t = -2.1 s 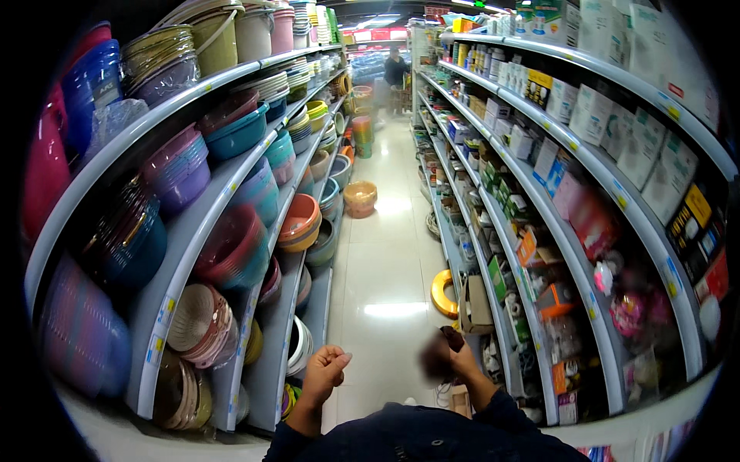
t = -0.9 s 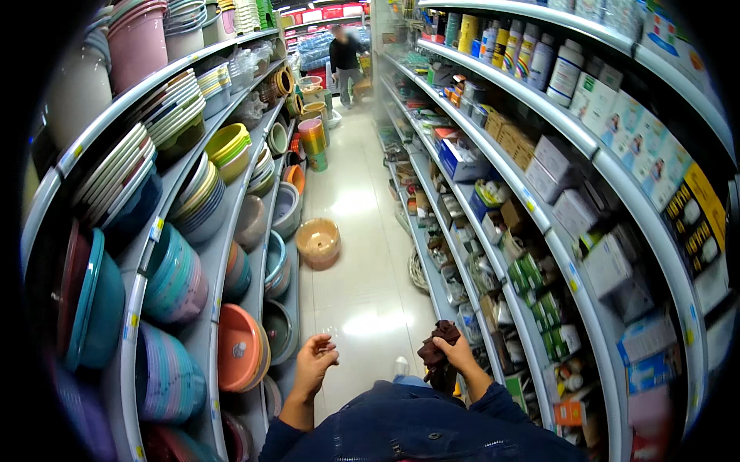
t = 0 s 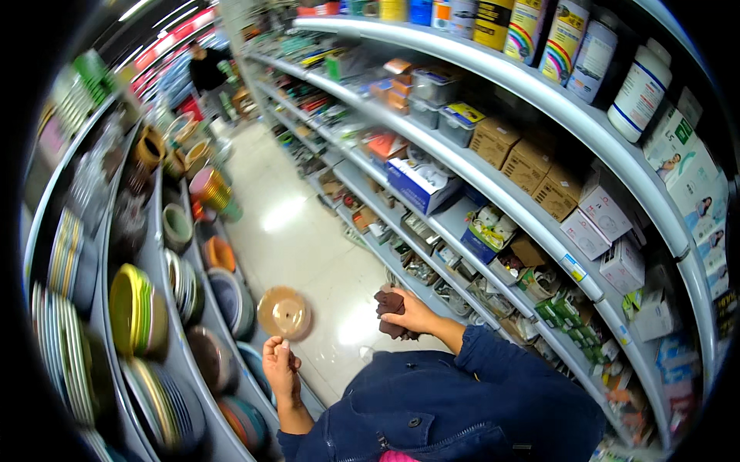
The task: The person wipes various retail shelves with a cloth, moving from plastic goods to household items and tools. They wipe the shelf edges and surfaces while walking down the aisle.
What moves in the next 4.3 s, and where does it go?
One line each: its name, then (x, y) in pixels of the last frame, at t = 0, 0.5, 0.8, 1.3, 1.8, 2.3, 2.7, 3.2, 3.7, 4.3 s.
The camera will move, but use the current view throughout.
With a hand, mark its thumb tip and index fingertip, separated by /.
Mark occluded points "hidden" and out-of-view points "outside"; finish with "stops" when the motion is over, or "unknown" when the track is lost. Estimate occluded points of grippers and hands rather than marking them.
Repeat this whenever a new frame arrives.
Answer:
dark brown cloth: (393, 313) (394, 223) (387, 213) (363, 228) (374, 232) (351, 226) (350, 223) (367, 222) (419, 186) (445, 153)
tan cloth: hidden (415, 219) (430, 221) (455, 208) (521, 216) (465, 177) (427, 146) (511, 222) (548, 220) (491, 158)
left hand: (286, 341)/(282, 337) (403, 230)/(399, 210) (372, 207)/(387, 197) (351, 208)/(368, 212) (371, 215)/(381, 218) (349, 210)/(359, 212) (348, 208)/(358, 212) (367, 206)/(377, 209) (420, 185)/(422, 167) (448, 149)/(441, 122)
right hand: (386, 318)/(390, 292) (399, 255)/(423, 213) (442, 216)/(442, 201) (468, 204)/(470, 191) (520, 204)/(523, 199) (462, 154)/(466, 155) (432, 142)/(432, 131) (517, 208)/(518, 194) (578, 188)/(583, 181) (488, 128)/(486, 137)

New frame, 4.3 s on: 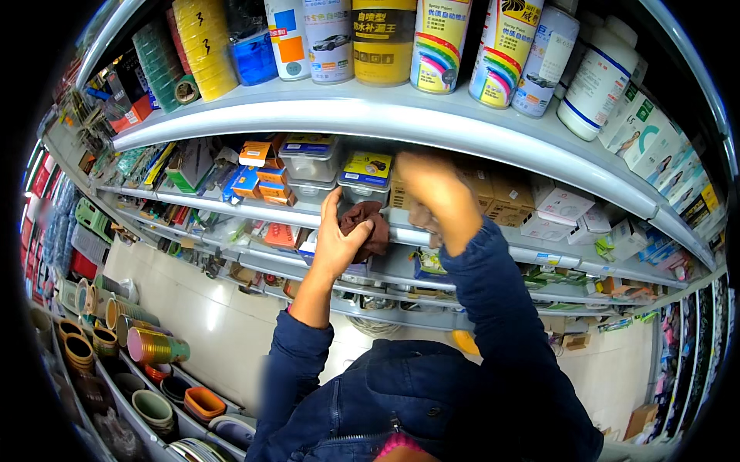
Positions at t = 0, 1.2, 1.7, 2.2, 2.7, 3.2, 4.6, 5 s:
dark brown cloth: (365, 228) (269, 194) (285, 198) (301, 249) (442, 309) (509, 280) hidden (529, 276)
tan cloth: (421, 208) (354, 196) (354, 214) (385, 230) (477, 294) (596, 239) (561, 219) (589, 257)
left hand: (368, 224)/(338, 190) (267, 192)/(241, 155) (286, 194)/(267, 151) (305, 254)/(293, 203) (452, 314)/(463, 292) (505, 282)/(515, 229) (522, 263)/(532, 218) (524, 282)/(532, 239)
right hand: (402, 175)/(402, 184) (329, 127)/(337, 115) (310, 173)/(286, 149) (392, 221)/(401, 193) (501, 285)/(484, 272) (592, 259)/(607, 236) (553, 252)/(555, 224) (598, 258)/(598, 235)

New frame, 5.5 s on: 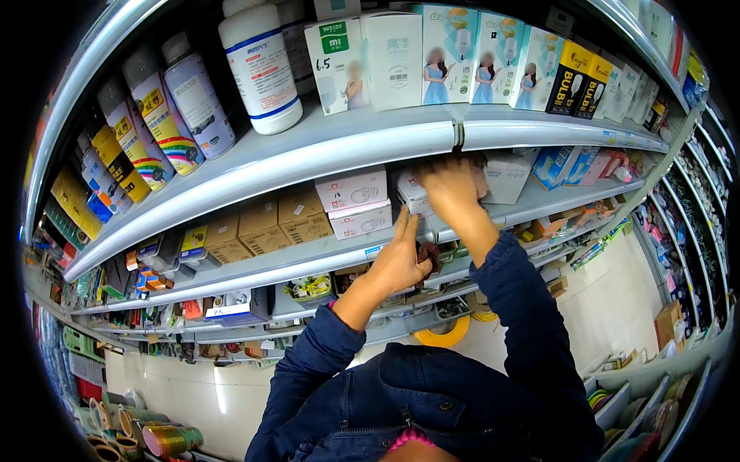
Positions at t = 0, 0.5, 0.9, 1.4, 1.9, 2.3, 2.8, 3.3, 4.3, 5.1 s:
dark brown cloth: (429, 256) (427, 259) (449, 263) (499, 239) (499, 232) (498, 280) (514, 280) (584, 222) (566, 201) (540, 223)
tan cloth: (472, 179) (447, 191) (551, 187) (518, 191) (531, 192) (516, 195) (609, 223) (617, 191) (576, 180) (541, 194)
left hand: (423, 260)/(414, 214) (424, 261)/(416, 214) (447, 270)/(446, 228) (508, 223)/(499, 207) (505, 216)/(500, 202) (503, 272)/(500, 242) (518, 272)/(515, 239) (589, 216)/(576, 194) (573, 188)/(561, 177) (542, 211)/(534, 192)
right hand: (431, 184)/(424, 174) (467, 194)/(462, 165) (553, 201)/(555, 180) (526, 205)/(523, 195) (544, 210)/(536, 197) (526, 212)/(518, 189) (613, 224)/(615, 203) (601, 191)/(599, 189) (581, 205)/(577, 197) (548, 212)/(541, 209)

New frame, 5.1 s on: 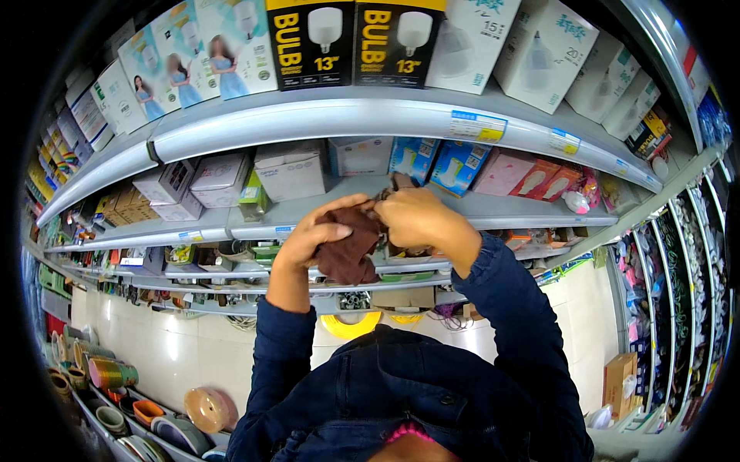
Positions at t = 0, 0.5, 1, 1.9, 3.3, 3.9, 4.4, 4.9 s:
dark brown cloth: (348, 245) (297, 312) (286, 260) (352, 274) hidden hidden hidden hidden
tan cloth: (395, 202) (346, 194) (434, 199) (473, 203) (592, 206) (592, 207) (595, 203) (583, 198)
small white and pink night light: (576, 202) (576, 202) (576, 202) (576, 202) (567, 199) (565, 191) (563, 190) (553, 184)
left hand: (345, 230)/(364, 200) (292, 304)/(306, 270) (276, 245)/(292, 218) (349, 258)/(361, 225) (560, 213)/(572, 192) (563, 204)/(567, 179) (563, 204)/(568, 180) (565, 206)/(562, 205)
right hand: (398, 230)/(393, 223) (363, 212)/(348, 188) (450, 200)/(433, 192) (494, 215)/(477, 207) (589, 211)/(587, 205) (594, 218)/(592, 214) (599, 207)/(598, 198) (587, 211)/(580, 205)

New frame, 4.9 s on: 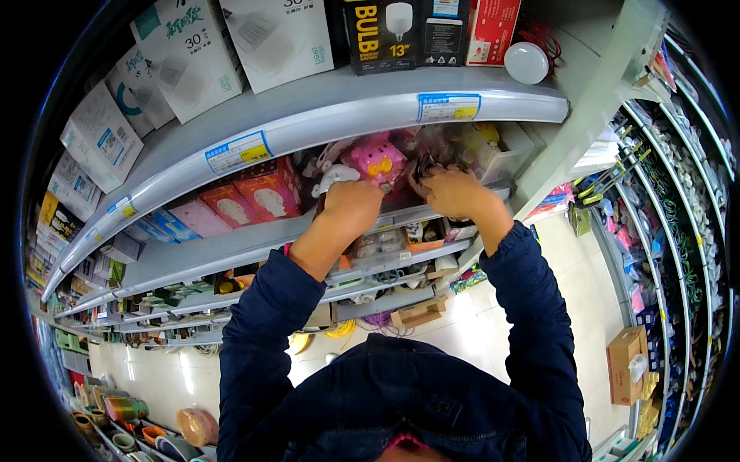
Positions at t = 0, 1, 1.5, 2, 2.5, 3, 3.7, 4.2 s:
dark brown cloth: hidden hidden hidden (325, 250) (316, 290) (310, 292) (313, 304) (323, 309)
tan cloth: (423, 176) (429, 177) (396, 179) (355, 197) (351, 191) (352, 194) (458, 171) (449, 183)
left hand: (367, 202)/(373, 200) (370, 203)/(375, 198) (358, 208)/(362, 202) (315, 244)/(316, 225) (310, 265)/(306, 240) (304, 275)/(299, 252) (307, 284)/(302, 259) (318, 290)/(314, 265)
right hand: (429, 196)/(427, 187) (446, 196)/(430, 185) (403, 202)/(393, 194) (357, 224)/(347, 215) (350, 219)/(342, 211) (338, 230)/(329, 225) (460, 186)/(451, 173) (446, 172)/(441, 159)

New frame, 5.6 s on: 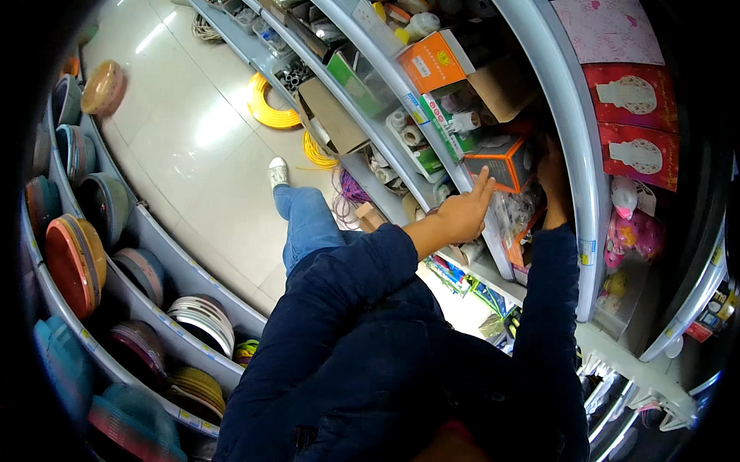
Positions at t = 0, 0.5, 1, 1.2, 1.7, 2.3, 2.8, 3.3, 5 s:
dark brown cloth: hidden hidden (394, 259) (378, 252) (262, 211) (195, 140) (191, 79) (160, 49) (156, 59)
tan cloth: hidden (494, 217) (449, 211) (419, 207) (297, 154) (360, 22) outside outside outside
left hand: (475, 223)/(489, 181) (459, 224)/(464, 184) (425, 236)/(434, 200) (415, 223)/(421, 198) (282, 188)/(307, 138) (198, 110)/(210, 75) (195, 53)/(202, 32) (173, 28)/(192, 8) (166, 38)/(182, 19)
right hand: (545, 152)/(548, 131) (516, 219)/(514, 190) (472, 217)/(464, 186) (433, 210)/(431, 180) (295, 148)/(305, 123) (334, 28)/(341, 20) outside outside outside

